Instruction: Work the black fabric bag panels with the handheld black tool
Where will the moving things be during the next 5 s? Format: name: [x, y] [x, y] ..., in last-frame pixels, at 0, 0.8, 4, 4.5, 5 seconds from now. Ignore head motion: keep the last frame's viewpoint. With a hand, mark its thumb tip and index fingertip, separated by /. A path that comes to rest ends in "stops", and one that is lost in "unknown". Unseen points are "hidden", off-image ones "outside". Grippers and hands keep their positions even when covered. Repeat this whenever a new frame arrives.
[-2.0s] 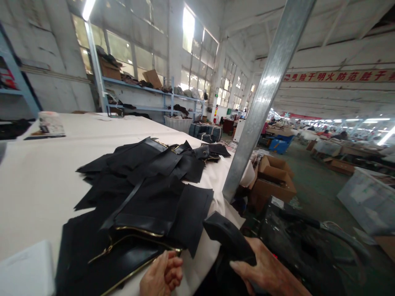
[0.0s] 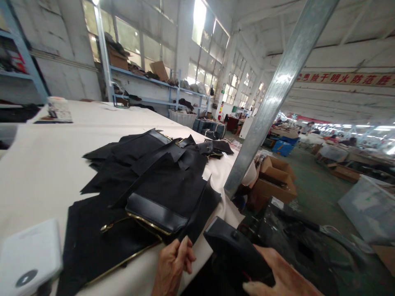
black handheld vacuum nozzle: [235, 249] [218, 259] hidden hidden [219, 217]
black zippered bag panel: [157, 214] [165, 213] hidden [52, 156] [52, 156]
left hand: [191, 236]/[193, 250] [190, 252]/[191, 266] unknown
right hand: [251, 286]/[244, 247] outside/[227, 257] unknown

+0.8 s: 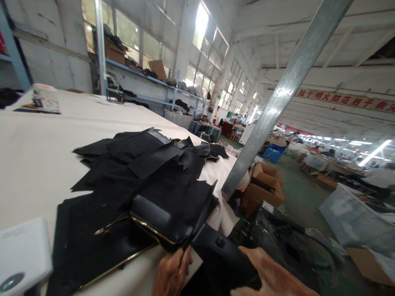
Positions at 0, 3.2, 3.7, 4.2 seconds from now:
black handheld vacuum nozzle: [222, 257] hidden hidden [226, 216]
black zippered bag panel: [160, 214] hidden [41, 149] [41, 149]

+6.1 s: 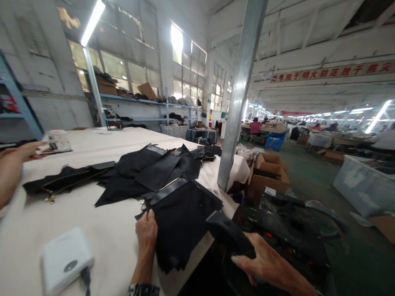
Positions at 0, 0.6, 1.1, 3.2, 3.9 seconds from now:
black handheld vacuum nozzle: [230, 234] [211, 204] [206, 189] [211, 179] [220, 182]
black zippered bag panel: [180, 220] [174, 219] [179, 222] hidden [172, 203]
right hand: [233, 256]/[234, 254] [212, 220]/[217, 226] [205, 204]/[212, 209] [211, 188]/[215, 192] [220, 191]/[224, 196]

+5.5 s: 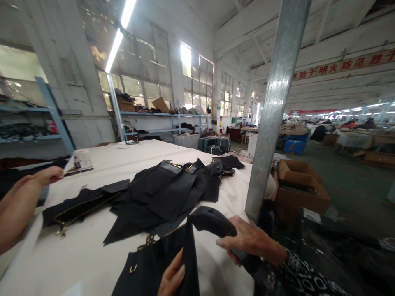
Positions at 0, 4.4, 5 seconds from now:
black handheld vacuum nozzle: [213, 223] [185, 235] [260, 224]
black zippered bag panel: [164, 265] [171, 288] [160, 261]
left hand: [185, 263]/[187, 248] outside/[125, 280] [187, 265]/[204, 245]
right hand: [220, 245]/[227, 250] [190, 258]/[202, 264] [265, 249]/[279, 261]

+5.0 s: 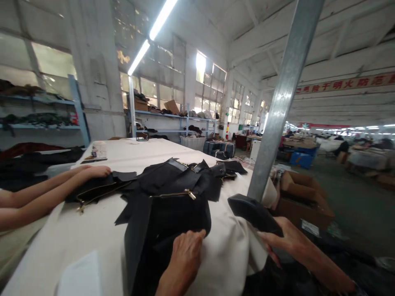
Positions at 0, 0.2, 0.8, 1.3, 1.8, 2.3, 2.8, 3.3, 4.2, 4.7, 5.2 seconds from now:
black handheld vacuum nozzle: [254, 215] [256, 225] [228, 230] [221, 216] [204, 212] [192, 212] [195, 213] [201, 198] [212, 205] [213, 210] [188, 209]
black zippered bag panel: [167, 238] [172, 249] [172, 247] [181, 252] [186, 249] [185, 247] [187, 247] [191, 240] [198, 246] [197, 246] [188, 241]
left hand: [189, 245]/[204, 232] [199, 281]/[212, 259] [199, 281]/[212, 259] [186, 243]/[184, 232] [167, 231]/[168, 241] [171, 232]/[180, 220] [172, 230]/[176, 219] [173, 231]/[177, 220] [170, 234]/[172, 226] [184, 219]/[187, 214] [178, 217]/[179, 211]
right hand: [256, 233]/[267, 245] [259, 243]/[268, 253] [234, 248]/[241, 252] [224, 229]/[229, 234] [207, 225]/[213, 230] [194, 222]/[200, 227] [200, 226]/[206, 229] [203, 206]/[207, 210] [215, 216]/[220, 224] [217, 221]/[221, 222] [191, 220]/[197, 227]

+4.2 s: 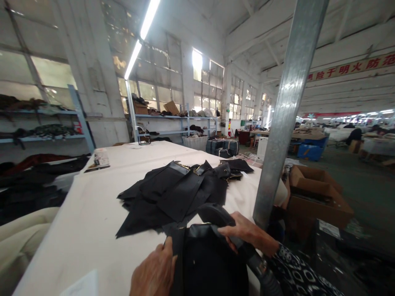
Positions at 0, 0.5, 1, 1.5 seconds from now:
black handheld vacuum nozzle: [216, 216] [218, 221] [190, 221] [192, 214]
black zippered bag panel: [204, 263] [204, 261] [193, 257] [192, 260]
left hand: [171, 252]/[173, 240] [187, 230]/[191, 223] [180, 229]/[182, 221] [180, 230]/[182, 221]
right hand: [220, 230]/[227, 239] [224, 236]/[228, 235] [193, 235]/[200, 243] [195, 227]/[202, 235]

